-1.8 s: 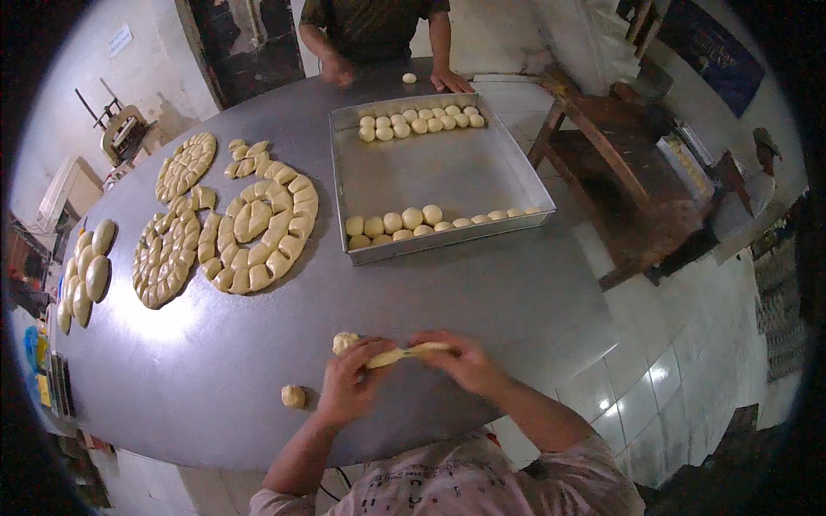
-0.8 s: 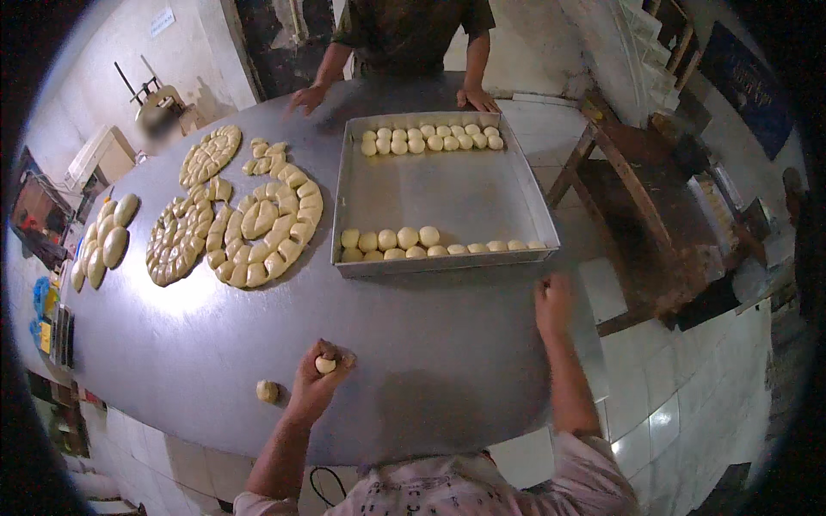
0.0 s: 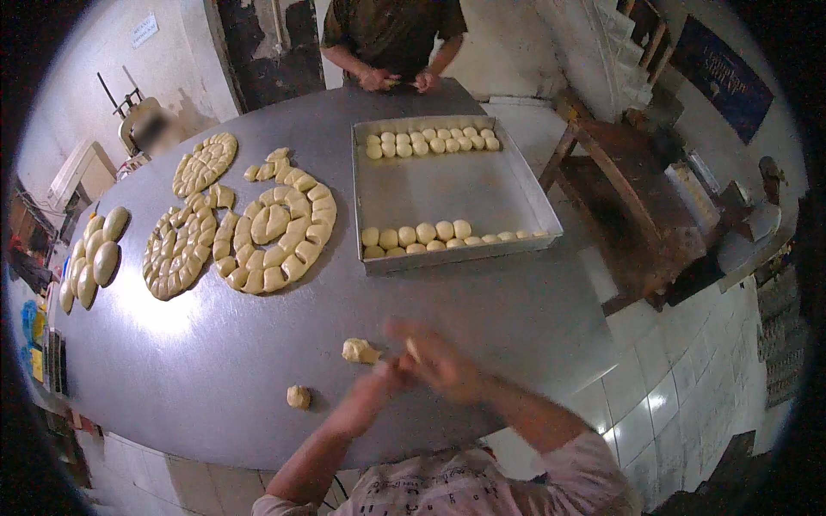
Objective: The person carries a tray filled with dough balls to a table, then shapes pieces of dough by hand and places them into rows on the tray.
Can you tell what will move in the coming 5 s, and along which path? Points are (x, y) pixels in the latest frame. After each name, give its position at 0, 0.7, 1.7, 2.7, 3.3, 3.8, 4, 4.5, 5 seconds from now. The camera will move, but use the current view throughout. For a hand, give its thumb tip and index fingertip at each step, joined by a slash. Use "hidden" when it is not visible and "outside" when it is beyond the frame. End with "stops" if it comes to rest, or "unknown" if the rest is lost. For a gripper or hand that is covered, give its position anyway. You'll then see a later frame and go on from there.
pale dough piece: (413, 348) (552, 307) (481, 225) stops
pale dough piece: (360, 350) (351, 352) (398, 340) (526, 321) (505, 220) (497, 223) stops
pale dough piece: hidden hidden hidden (277, 295) (397, 334) (517, 350) (526, 337) (546, 310) (561, 198)
pale dough piece: hidden hidden hidden hidden (375, 353) (301, 360) (343, 367) (366, 350) (370, 353)
left hand: (387, 377)/(394, 361) (347, 344)/(344, 341) (390, 348)/(401, 336) (273, 306)/(267, 297) (394, 360)/(384, 340) (327, 361)/(321, 354) (360, 365)/(348, 362) (384, 348)/(375, 341) (395, 350)/(378, 352)
right hand: (419, 345)/(415, 318) (546, 301)/(554, 290) (451, 281)/(444, 259) (512, 315)/(521, 306) (517, 209)/(520, 199) (515, 345)/(517, 324) (495, 303)/(508, 285) (535, 305)/(542, 303) (557, 204)/(562, 195)

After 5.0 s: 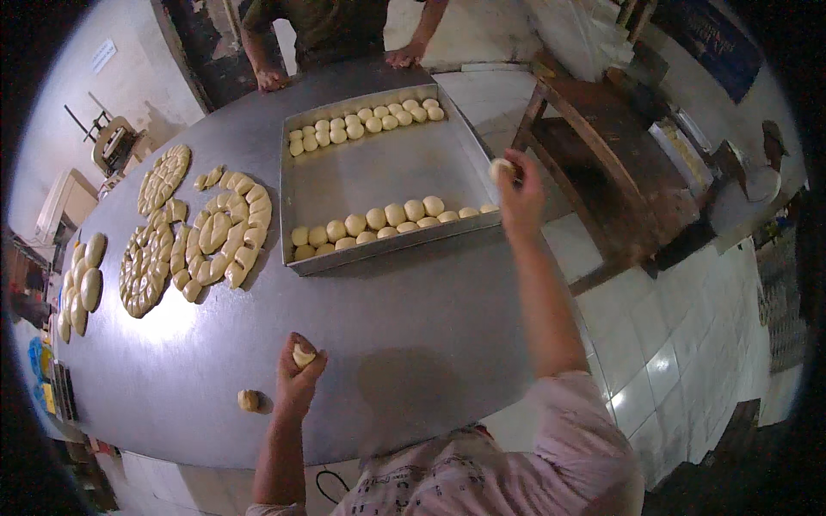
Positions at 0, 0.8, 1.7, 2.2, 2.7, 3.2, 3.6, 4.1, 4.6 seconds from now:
pale dough piece: (501, 169) (449, 199) stops
pale dough piece: (303, 355) hidden (489, 204) (468, 197) stops
pale dough piece: hidden (245, 269) (257, 357) (375, 349) (484, 330) (502, 241) (512, 158) (485, 193) (485, 193)
pale dough piece: hidden hidden (243, 262) (243, 262) (254, 256) (252, 324) (287, 351) (422, 358) hidden
left hand: (322, 352)/(305, 355) (249, 278)/(230, 256) (275, 342)/(268, 352) (335, 343)/(345, 333) (262, 263)/(250, 242) (254, 316)/(254, 319) (280, 340)/(284, 347) (274, 331)/(281, 322) (199, 271)/(186, 274)
right hand: (494, 176)/(501, 165) (431, 314)/(441, 299) (499, 201)/(499, 195) (393, 352)/(381, 334) (460, 322)/(467, 310) (477, 295)/(486, 285) (506, 169)/(510, 154) (425, 360)/(418, 338) (447, 296)/(456, 289)

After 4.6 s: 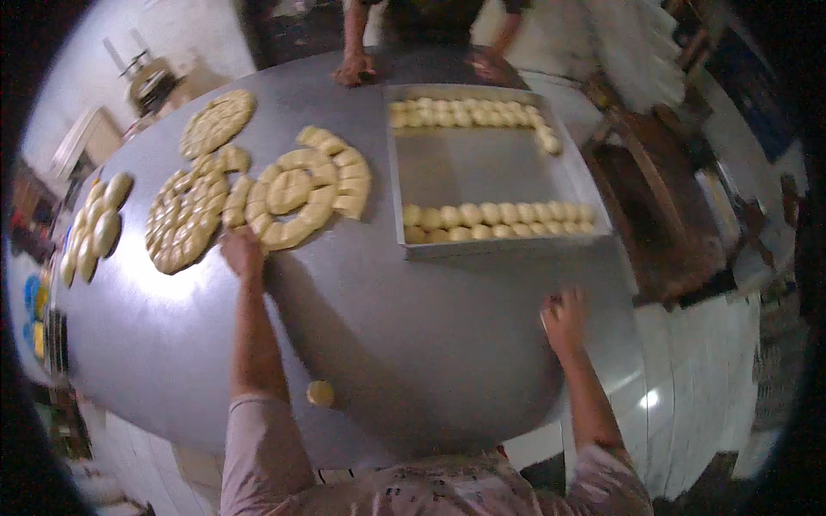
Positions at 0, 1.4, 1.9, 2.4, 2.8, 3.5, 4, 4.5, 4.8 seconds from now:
pale dough piece: hidden (539, 351) (584, 313) (557, 237) (518, 159) (440, 198) stops
pale dough piece: hidden (348, 338) (394, 338) (386, 354) (355, 331) hidden hidden (603, 244) (460, 197)
pale dough piece: hidden hidden hidden hidden hidden (279, 220) (352, 340) (319, 344) (358, 328)
left hand: (261, 227)/(243, 227) (370, 342)/(366, 329) (426, 354)/(413, 338) (415, 344)/(400, 356) (368, 327)/(364, 330) (297, 243)/(291, 208) (354, 327)/(346, 330) (339, 343)/(322, 341) (358, 312)/(361, 317)
right hand: (544, 306)/(554, 300) (530, 356)/(528, 335) (568, 302)/(576, 293) (574, 304)/(580, 296) (503, 173)/(506, 160) (566, 299)/(580, 282) (567, 304)/(573, 300) (612, 241)/(610, 232) (473, 202)/(472, 189)

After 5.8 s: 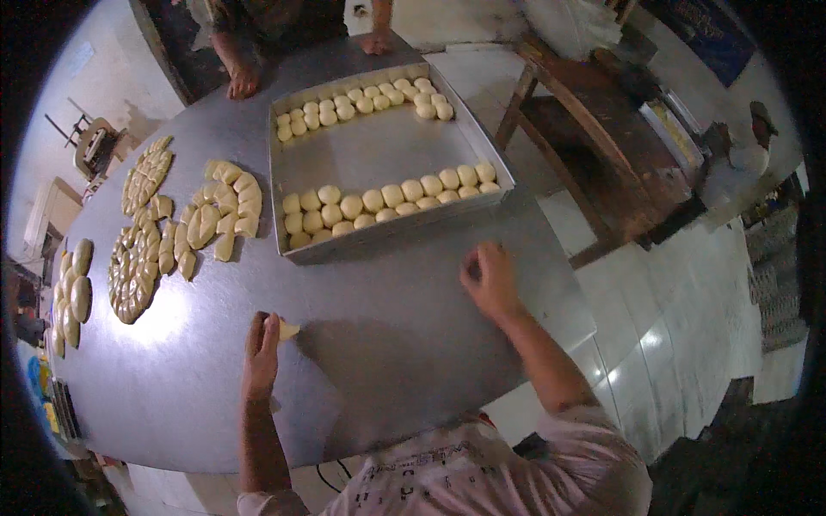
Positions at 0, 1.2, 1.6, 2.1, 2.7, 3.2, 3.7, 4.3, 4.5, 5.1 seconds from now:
pale dough piece: (287, 330) hidden (481, 309) (430, 250) (367, 179) stops
pale dough piece: (225, 248) (225, 248) (232, 274) (269, 333) (265, 334) (475, 305) (476, 242) (473, 156) (392, 170) (386, 174)
pale dough piece: hidden hidden hidden hidden (171, 271) (179, 262) (242, 306) (247, 372) (265, 340) (462, 296)
left hand: (269, 317)/(272, 321) (256, 277)/(254, 263) (238, 280)/(233, 267) (283, 329)/(274, 332) (253, 321)/(266, 321) (206, 261)/(197, 246) (242, 303)/(241, 308) (264, 360)/(257, 364) (275, 330)/(278, 335) (261, 221)/(233, 201)
right hand: (477, 270)/(486, 263) (453, 329)/(451, 310) (469, 295)/(479, 284) (497, 250)/(504, 242) (369, 176)/(376, 173) (475, 277)/(485, 260) (461, 276)/(470, 270) (472, 155)/(476, 139) (399, 155)/(402, 144) (469, 278)/(479, 258)

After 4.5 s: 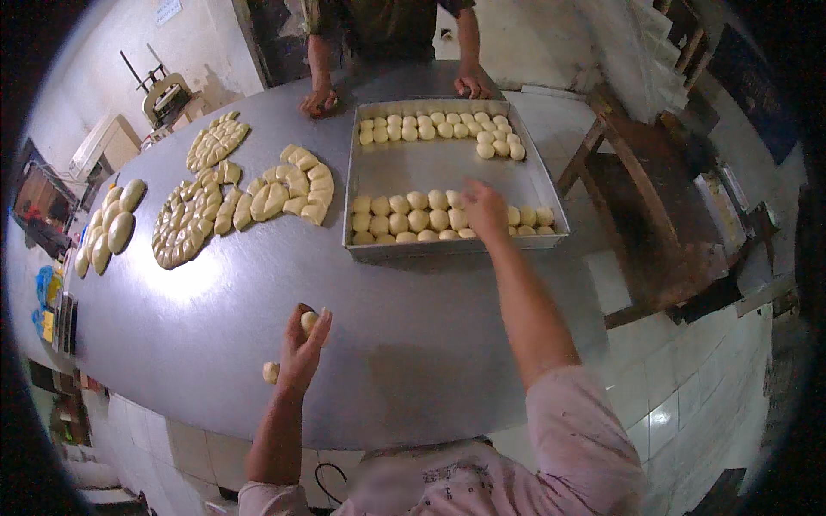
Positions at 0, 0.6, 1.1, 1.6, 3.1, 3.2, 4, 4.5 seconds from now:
pale dough piece: (310, 321) (494, 325) (522, 289) (551, 249) (466, 198) stops
pale dough piece: (314, 213) (310, 215) (304, 269) (284, 332) hidden hidden (481, 197) (481, 197)
pale dough piece: hidden hidden hidden hidden (361, 331) (358, 334) (399, 328) (486, 367)
left hand: (318, 316)/(318, 322) (321, 215)/(298, 189) (296, 261)/(291, 261) (292, 352)/(286, 335) (364, 332)/(355, 334) (359, 333)/(349, 336) (349, 310)/(369, 313) (232, 214)/(217, 207)
right hand: (466, 185)/(470, 175) (506, 312)/(519, 295) (490, 314)/(499, 311) (555, 237)/(557, 232) (550, 305)/(558, 301) (544, 307)/(552, 302) (421, 337)/(412, 318) (484, 355)/(494, 343)

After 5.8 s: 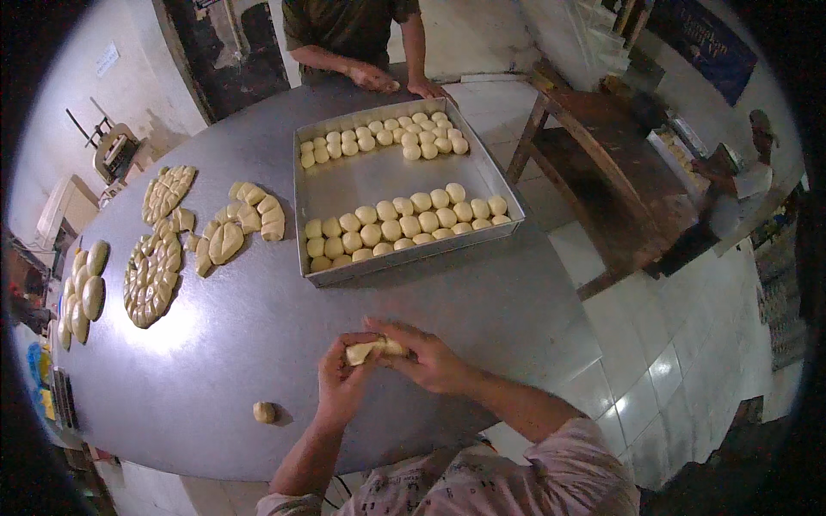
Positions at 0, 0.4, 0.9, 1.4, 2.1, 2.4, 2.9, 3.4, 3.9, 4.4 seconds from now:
pale dough piece: (391, 347) (474, 314) (490, 274) (506, 228) (475, 188) stops
pale dough piece: (360, 352) (298, 355) (313, 360) (293, 373) hidden hidden hidden (558, 147) (485, 186) (485, 186)
left hand: (364, 352)/(359, 342) (308, 353)/(295, 354) (320, 357)/(315, 359) (313, 369)/(296, 372) (311, 338)/(325, 334) (345, 285)/(350, 278) (433, 201)/(428, 192) (469, 194)/(460, 172) (464, 200)/(465, 177) (204, 294)/(203, 295)
right hand: (399, 342)/(390, 313) (465, 297)/(477, 279) (474, 307)/(481, 302) (518, 221)/(521, 211) (502, 338)/(508, 318) (484, 327)/(494, 310) (529, 296)/(535, 282) (556, 157)/(563, 140) (479, 241)/(479, 225) (477, 266)/(479, 236)

